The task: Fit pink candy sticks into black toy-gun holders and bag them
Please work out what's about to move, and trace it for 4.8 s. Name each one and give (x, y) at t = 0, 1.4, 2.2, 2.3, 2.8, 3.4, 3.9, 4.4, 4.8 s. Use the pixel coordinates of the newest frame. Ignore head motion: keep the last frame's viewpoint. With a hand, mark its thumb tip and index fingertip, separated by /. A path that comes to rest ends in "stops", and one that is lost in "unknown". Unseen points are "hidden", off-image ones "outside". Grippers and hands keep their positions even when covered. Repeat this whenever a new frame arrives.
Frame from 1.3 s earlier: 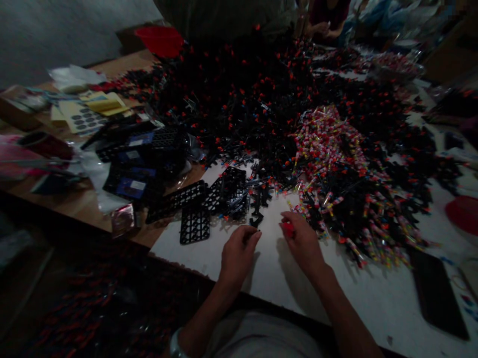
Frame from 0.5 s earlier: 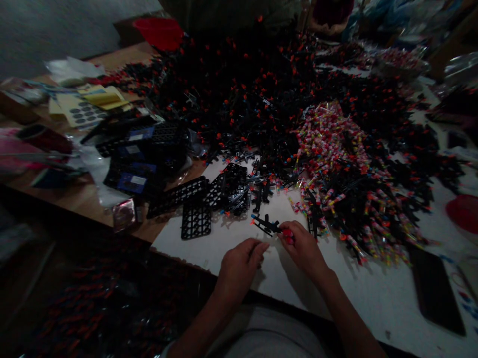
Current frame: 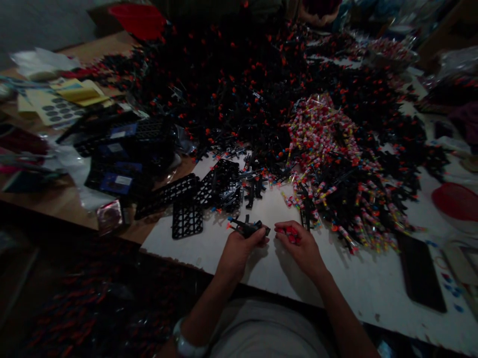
black toy gun: hidden (243, 170) (254, 214) (253, 214) (253, 215) (256, 218) hidden hidden hidden
bunch of pink candy sticks: (291, 234) (299, 216) (286, 227) (287, 227) (284, 227) (285, 235) (326, 209) (257, 209) (277, 225)
left hand: (267, 230)/(265, 229) (253, 174)/(255, 175) (266, 216)/(265, 218) (266, 217)/(264, 219) (263, 218)/(262, 219) (265, 223)/(265, 225) (252, 213)/(249, 203) (244, 210)/(247, 219) (257, 218)/(257, 221)
right hand: (280, 234)/(278, 228) (288, 213)/(290, 208) (275, 228)/(273, 225) (276, 228)/(273, 224) (274, 231)/(272, 227) (274, 241)/(274, 240) (316, 210)/(316, 202) (247, 209)/(249, 215) (265, 226)/(266, 222)

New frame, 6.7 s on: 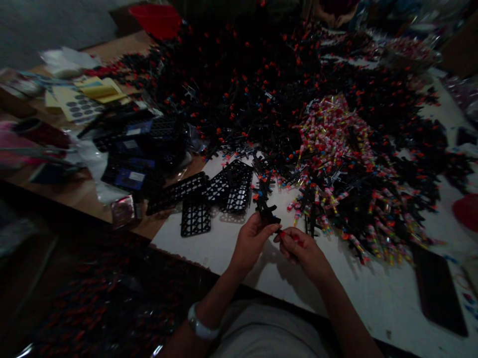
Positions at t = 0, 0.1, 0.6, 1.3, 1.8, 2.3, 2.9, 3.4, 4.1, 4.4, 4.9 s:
black toy gun: hidden hidden hidden (245, 181) (268, 215) (268, 216) (270, 218) (268, 214) hidden hidden hidden
bunch of pink candy sticks: (293, 239) (293, 240) (284, 235) (286, 219) (289, 230) (287, 232) (285, 233) hidden hidden hidden hidden
left hand: (277, 226)/(273, 219) (278, 229)/(274, 222) (275, 221)/(274, 220) (248, 188)/(246, 184) (278, 221)/(277, 225) (279, 223)/(277, 223) (279, 226)/(278, 223) (276, 221)/(275, 223) (268, 202)/(261, 195) (268, 208)/(266, 204) (275, 217)/(269, 214)
right hand: (283, 237)/(277, 243) (282, 239)/(276, 245) (277, 232)/(272, 240) (279, 223)/(274, 217) (282, 234)/(279, 225) (281, 237)/(276, 226) (279, 238)/(275, 227) (282, 230)/(280, 227) (335, 213)/(340, 200) (283, 230)/(279, 226) (284, 236)/(279, 228)

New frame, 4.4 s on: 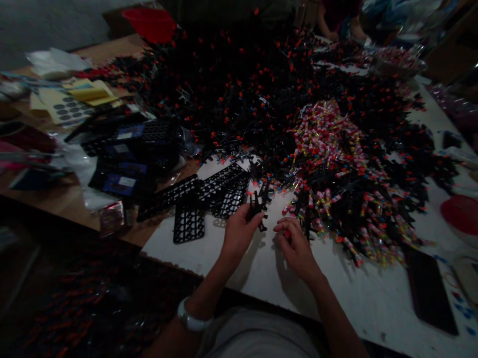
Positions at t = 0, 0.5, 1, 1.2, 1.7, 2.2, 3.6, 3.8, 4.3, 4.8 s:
black toy gun: (256, 211) (259, 219) (259, 220) (261, 226) (341, 202) hidden hidden hidden hidden hidden
stack of black perforated trays: (226, 191) (226, 191) (226, 191) (226, 191) (226, 191) (218, 199) stops
left hand: (263, 213)/(261, 208) (270, 221)/(264, 219) (269, 222)/(261, 221) (270, 226)/(263, 222) (261, 193)/(261, 185) (262, 199)/(264, 187) (275, 224)/(280, 210) (272, 225)/(276, 212) (273, 231)/(276, 220) (267, 231)/(273, 220)
right hand: (278, 235)/(274, 231) (279, 240)/(274, 232) (277, 243)/(273, 229) (272, 242)/(282, 218) (327, 208)/(352, 190) (267, 221)/(267, 201) (345, 223)/(332, 215) (339, 240)/(333, 228) (339, 234)/(333, 226) (302, 221)/(298, 210)

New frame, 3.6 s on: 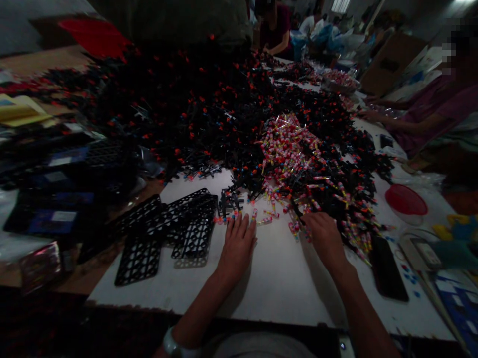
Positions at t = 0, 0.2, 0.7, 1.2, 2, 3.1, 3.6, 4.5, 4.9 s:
black toy gun: hidden hidden hidden hidden (235, 244) (235, 244) (235, 244) (235, 244) (249, 242)
bunch of pink candy sticks: hidden hidden hidden hidden (269, 218) (257, 216) (256, 212) (266, 219) (256, 236)
stack of black perforated trays: (188, 223) (188, 223) (188, 223) (188, 223) (188, 223) (188, 223) (188, 223) (190, 224) (173, 203)
left hand: (252, 237)/(256, 222) (249, 239)/(252, 225) (250, 245)/(253, 233) (243, 247)/(249, 234) (272, 230)/(277, 222) (248, 223)/(250, 221) (252, 228)/(258, 223) (191, 206)/(196, 195) (204, 227)/(202, 200)
right hand: (315, 225)/(304, 219) (312, 242)/(307, 232) (312, 237)/(307, 229) (278, 230)/(273, 219) (298, 225)/(300, 225) (260, 216)/(262, 218) (249, 211)/(257, 218) (252, 221)/(257, 217) (248, 244)/(254, 235)

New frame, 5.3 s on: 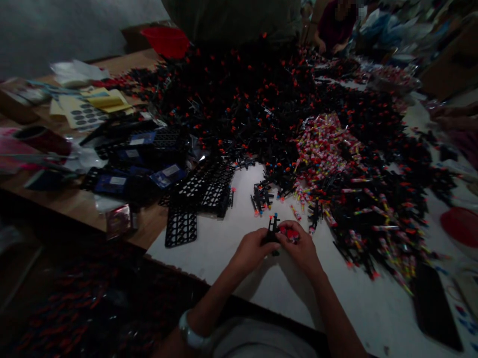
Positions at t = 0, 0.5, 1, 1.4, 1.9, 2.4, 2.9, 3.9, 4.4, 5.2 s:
black toy gun: hidden hidden hidden (261, 203) (269, 226) (270, 227) (255, 227) (259, 229) stops
bunch of pink candy sticks: (291, 235) (302, 249) (297, 252) (363, 241) (298, 230) (302, 238) (292, 244) (299, 246) (299, 246) (292, 257)
left hand: (279, 246)/(277, 242) (280, 233)/(274, 229) (278, 233)/(270, 231) (272, 211)/(265, 205) (253, 230)/(256, 233) (250, 229)/(259, 228) (271, 234)/(271, 234) (274, 237)/(273, 238) stops
right hand: (280, 234)/(281, 227) (290, 245)/(291, 243) (286, 249)/(283, 246) (345, 229)/(352, 220) (283, 227)/(284, 220) (290, 232)/(288, 237) (278, 244)/(280, 234) (284, 241)/(284, 237) (283, 242)/(282, 238) (277, 251)/(275, 246)

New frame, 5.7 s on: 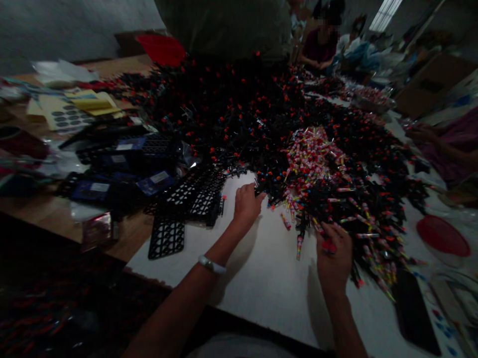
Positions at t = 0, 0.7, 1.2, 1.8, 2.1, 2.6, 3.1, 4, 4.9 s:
black toy gun: (258, 191) (270, 230) (253, 228) (260, 238) (256, 238) (305, 223) hidden hidden hidden
black toy gun: hidden hidden hidden hidden hidden hidden (280, 213) (250, 239) (251, 241)
bunch of pink candy sticks: (328, 246) (301, 240) (295, 247) (298, 258) (294, 259) (333, 251) (313, 236) (283, 253) (284, 259)
left hand: (264, 195)/(261, 191) (259, 233)/(260, 221) (270, 235)/(266, 234) (276, 246)/(275, 242) (272, 246)/(270, 242) (283, 228)/(284, 225) (275, 219)/(276, 215) (267, 242)/(267, 245) (266, 244)/(267, 248)
right hand: (319, 235)/(323, 223) (287, 232)/(283, 231) (281, 244)/(282, 237) (284, 252)/(284, 248) (278, 255)/(278, 252) (314, 239)/(314, 231) (301, 229)/(297, 227) (276, 256)/(273, 248) (276, 258)/(275, 252)

